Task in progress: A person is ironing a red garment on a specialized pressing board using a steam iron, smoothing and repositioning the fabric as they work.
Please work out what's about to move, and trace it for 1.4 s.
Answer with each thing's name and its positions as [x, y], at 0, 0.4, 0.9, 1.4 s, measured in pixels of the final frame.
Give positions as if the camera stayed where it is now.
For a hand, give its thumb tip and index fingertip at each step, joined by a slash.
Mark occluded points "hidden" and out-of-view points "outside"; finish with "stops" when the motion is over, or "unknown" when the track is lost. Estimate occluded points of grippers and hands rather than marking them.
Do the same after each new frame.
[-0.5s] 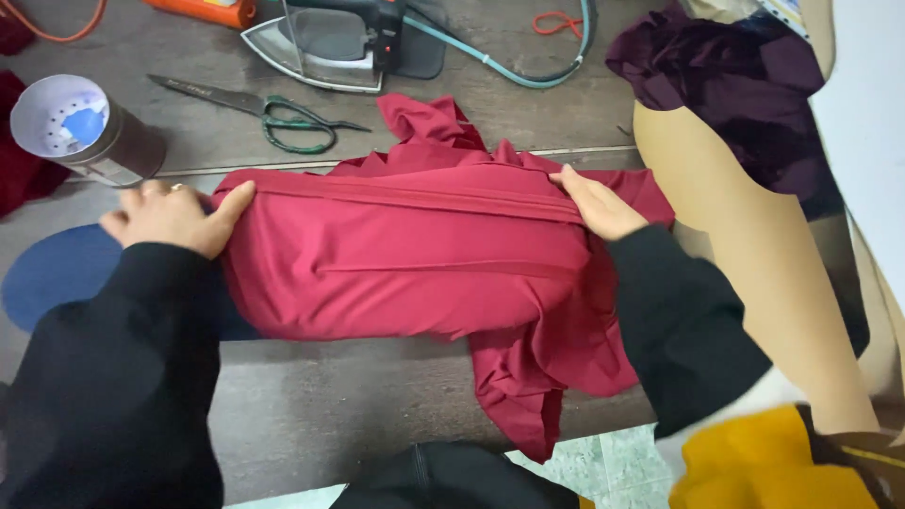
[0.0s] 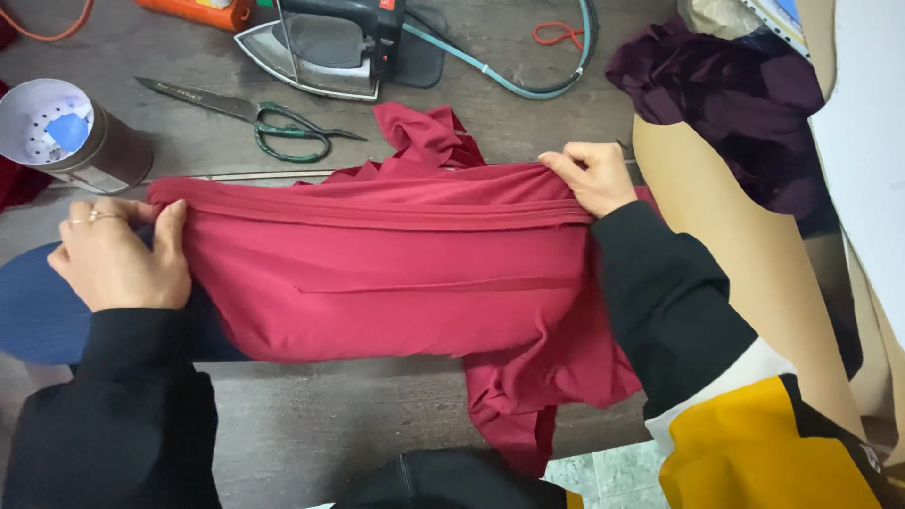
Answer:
left hand: [181, 204]/[152, 222] [172, 216]/[132, 232] [219, 299]/[183, 291] [197, 266]/[176, 292]
right hand: [542, 154]/[584, 175] [545, 169]/[554, 175] [524, 237]/[514, 204] [522, 238]/[513, 204]

